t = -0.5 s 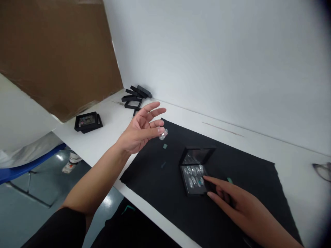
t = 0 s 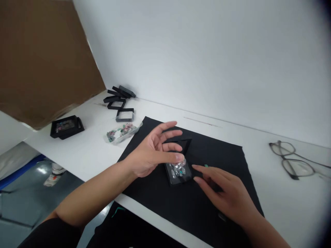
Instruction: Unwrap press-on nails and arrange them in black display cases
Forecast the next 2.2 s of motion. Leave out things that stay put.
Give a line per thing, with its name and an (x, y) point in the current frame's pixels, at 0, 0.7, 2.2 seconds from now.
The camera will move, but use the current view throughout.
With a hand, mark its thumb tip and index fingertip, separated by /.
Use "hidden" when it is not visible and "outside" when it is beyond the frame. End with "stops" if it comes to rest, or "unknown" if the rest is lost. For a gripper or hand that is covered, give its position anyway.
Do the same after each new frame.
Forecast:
silver press-on nail in clear wrapper: (180, 165) (190, 181) (198, 181)
left hand: (183, 160)/(177, 125) (196, 177)/(187, 150) (203, 188)/(198, 182)
right hand: (197, 177)/(191, 167) (187, 193)/(188, 175) (202, 178)/(206, 194)

